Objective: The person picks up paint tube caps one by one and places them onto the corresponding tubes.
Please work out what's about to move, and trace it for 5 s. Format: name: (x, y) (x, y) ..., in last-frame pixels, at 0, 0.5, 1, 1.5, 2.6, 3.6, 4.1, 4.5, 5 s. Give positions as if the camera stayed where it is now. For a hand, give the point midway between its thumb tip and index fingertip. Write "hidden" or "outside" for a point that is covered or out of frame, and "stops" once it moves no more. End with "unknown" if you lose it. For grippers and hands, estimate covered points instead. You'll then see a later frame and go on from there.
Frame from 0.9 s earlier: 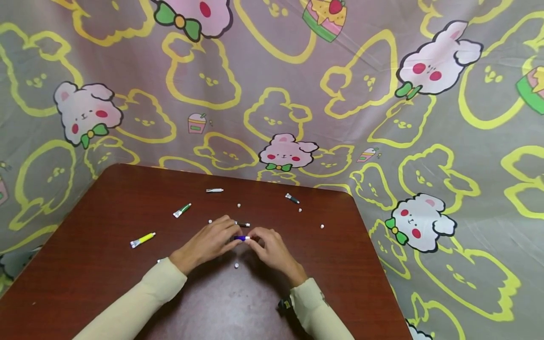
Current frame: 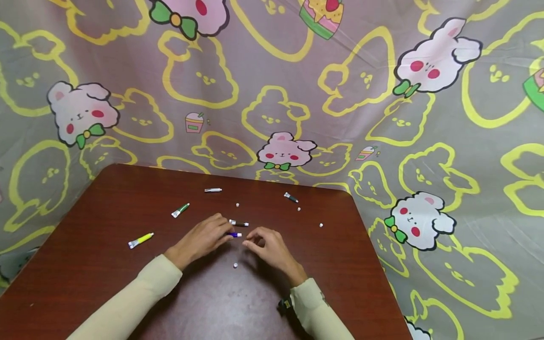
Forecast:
purple paint tube: (233, 234) (226, 233) (220, 234) stops
small white tube cap: (235, 265) (235, 265) (235, 265) (235, 264) (234, 262) (232, 257) (230, 255) stops
left hand: (232, 235) (224, 234) (218, 234) (215, 234) (212, 231) (186, 210) stops
right hand: (244, 242) (239, 252) (233, 262) (233, 267) (233, 265) (231, 260) (229, 258) stops

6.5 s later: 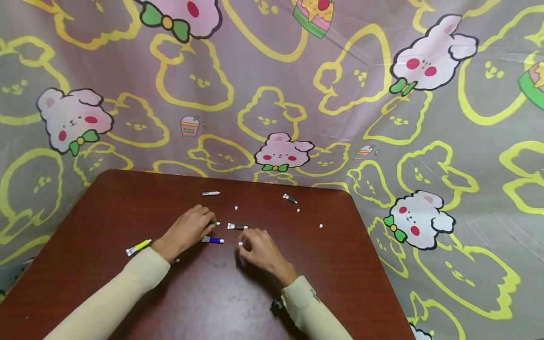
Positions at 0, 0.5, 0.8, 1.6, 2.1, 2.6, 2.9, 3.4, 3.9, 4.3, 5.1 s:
green paint tube: (212, 224) (220, 228) (224, 230) (230, 235) stops
left hand: (212, 225) (220, 230) (223, 233) (228, 236) (230, 238) (232, 237) stops
right hand: (239, 246) (240, 242) stops

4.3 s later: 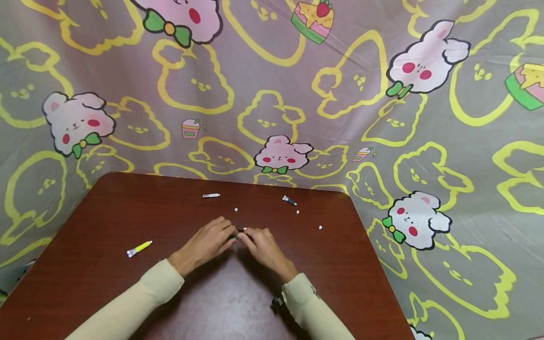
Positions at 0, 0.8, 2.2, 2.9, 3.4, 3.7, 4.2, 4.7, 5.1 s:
green paint tube: (233, 236) (235, 237) (240, 236) (244, 237) (246, 239) (248, 240) (251, 240) (251, 239) (245, 239)
small white tube cap: (239, 237) (241, 237) hidden (249, 238) (252, 239) stops
left hand: (234, 239) (235, 239) (240, 238) (243, 238) (246, 239) (248, 240) (250, 240) (250, 239) (239, 234)
right hand: (239, 239) (239, 239) (246, 238) (254, 230) (259, 229) stops

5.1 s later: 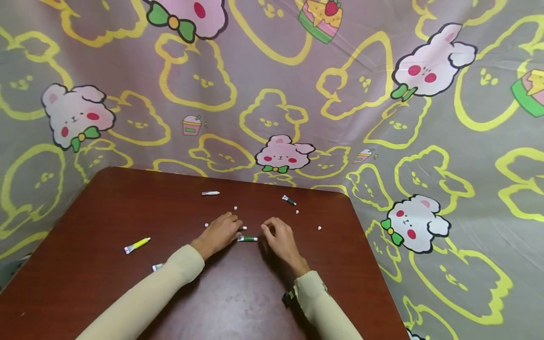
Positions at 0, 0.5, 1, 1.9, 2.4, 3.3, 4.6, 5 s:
yellow paint tube: (138, 245) (138, 245) (138, 245) (138, 245) hidden hidden (145, 242) (153, 241)
left hand: (239, 233) (222, 230) (206, 228) (185, 228) (173, 232) (151, 239) (143, 245) (151, 243)
right hand: (262, 227) (257, 224) (250, 223) (230, 222) (221, 223) (209, 224) (207, 227) (216, 226)

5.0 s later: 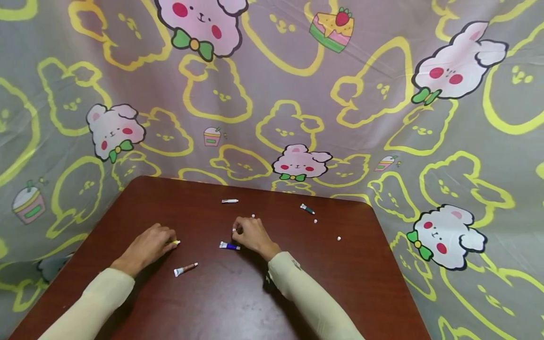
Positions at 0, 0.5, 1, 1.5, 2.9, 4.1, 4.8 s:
yellow paint tube: (173, 244) (188, 241) (198, 240) (205, 239) (224, 246) (235, 249) (237, 248)
small white tube cap: (234, 230) (244, 231) (249, 232) (254, 235) (249, 247) (243, 249) hidden
left hand: (174, 246) (188, 243) (199, 241) (207, 241) (226, 247) (235, 250) (238, 248)
right hand: (234, 232) (244, 232) (250, 233) (253, 237) (249, 250) (242, 250) (244, 247)

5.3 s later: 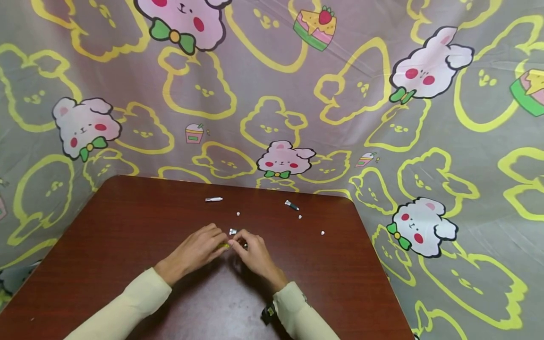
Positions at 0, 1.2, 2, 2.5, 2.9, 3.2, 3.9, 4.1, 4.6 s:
yellow paint tube: (224, 246) (224, 245) (226, 244) (227, 244) (227, 245) (223, 248) (216, 253) (213, 255) (211, 258)
small white tube cap: hidden hidden hidden hidden hidden (230, 247) (222, 254) (219, 255) (216, 259)
left hand: (226, 247) (225, 246) (226, 246) (228, 245) (227, 247) (224, 250) (215, 256) (213, 257) (209, 260)
right hand: (230, 244) (230, 243) (231, 245) (233, 244) (233, 245) (237, 246) (255, 243) (261, 242) (273, 240)

